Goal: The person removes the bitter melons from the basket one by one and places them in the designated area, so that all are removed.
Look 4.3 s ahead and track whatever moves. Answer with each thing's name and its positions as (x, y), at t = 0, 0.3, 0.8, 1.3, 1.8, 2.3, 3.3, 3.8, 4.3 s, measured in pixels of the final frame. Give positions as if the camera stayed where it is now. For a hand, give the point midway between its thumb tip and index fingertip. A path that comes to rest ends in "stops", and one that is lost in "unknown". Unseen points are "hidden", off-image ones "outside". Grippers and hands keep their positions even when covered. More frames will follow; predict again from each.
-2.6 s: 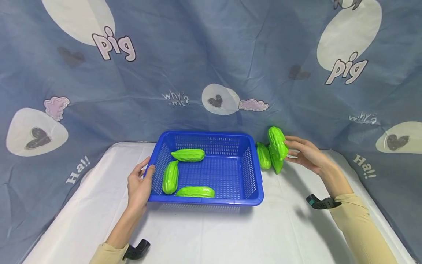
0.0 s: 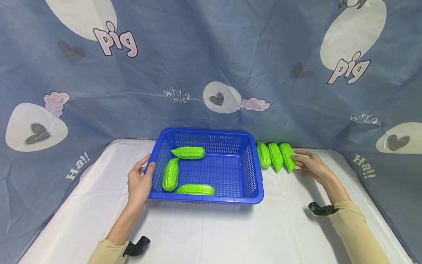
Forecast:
right hand: (291, 153) (292, 150) (285, 141) (265, 140) (240, 149) (222, 150) (191, 162) (187, 168) (186, 181)

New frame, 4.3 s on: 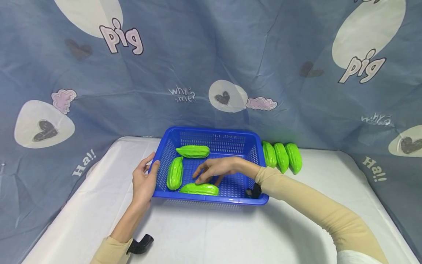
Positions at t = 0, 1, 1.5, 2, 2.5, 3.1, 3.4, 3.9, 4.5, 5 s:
green bitter melon: (200, 189) (199, 190) (198, 187) (201, 180) (217, 168) (239, 163) (252, 157) (273, 160) (300, 152) (307, 151)
right hand: (191, 180) (192, 185) (191, 181) (194, 172) (211, 159) (235, 154) (249, 149) (271, 151) (298, 146) (305, 146)

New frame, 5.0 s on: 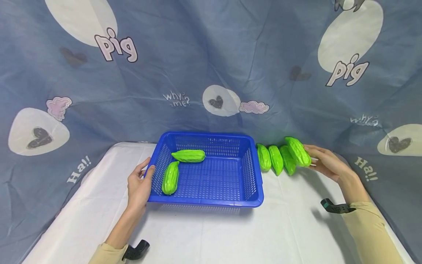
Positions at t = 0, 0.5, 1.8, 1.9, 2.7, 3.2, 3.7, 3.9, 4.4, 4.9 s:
green bitter melon: (298, 152) (305, 154) (301, 162) stops
right hand: (298, 148) (303, 150) (300, 155) (300, 155) (304, 144) (285, 133) (245, 130) (229, 132) (201, 137) (191, 141)

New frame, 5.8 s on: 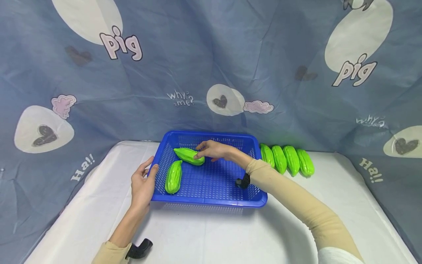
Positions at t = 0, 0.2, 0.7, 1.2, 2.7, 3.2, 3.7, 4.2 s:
green bitter melon: (190, 156) (190, 156) (190, 157) (190, 155) (214, 148) (232, 144) (252, 140) (274, 139)
right hand: (190, 153) (189, 154) (187, 155) (187, 152) (214, 145) (233, 140) (253, 139) (276, 139)

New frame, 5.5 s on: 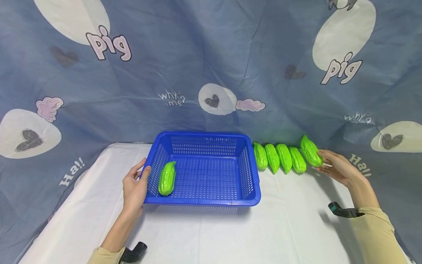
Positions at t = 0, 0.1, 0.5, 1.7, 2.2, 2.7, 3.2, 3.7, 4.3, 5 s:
green bitter melon: (311, 151) (311, 154) (311, 158) stops
right hand: (310, 150) (312, 154) (312, 157) (314, 159) (316, 149) (299, 137) (268, 131) (231, 135) (196, 143) (178, 156)

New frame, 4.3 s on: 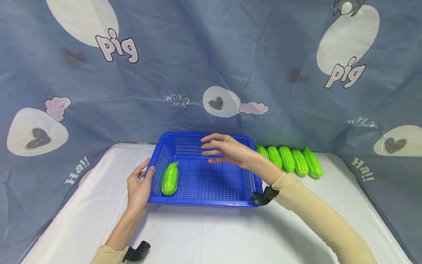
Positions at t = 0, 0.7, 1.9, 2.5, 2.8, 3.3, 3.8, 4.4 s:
green bitter melon: (170, 180) (170, 180) (172, 178) (175, 173) (178, 167) (185, 159) (202, 150) (229, 148)
right hand: (200, 144) (182, 157) (165, 172) (166, 168) (170, 162) (178, 151) (196, 141) (225, 139)

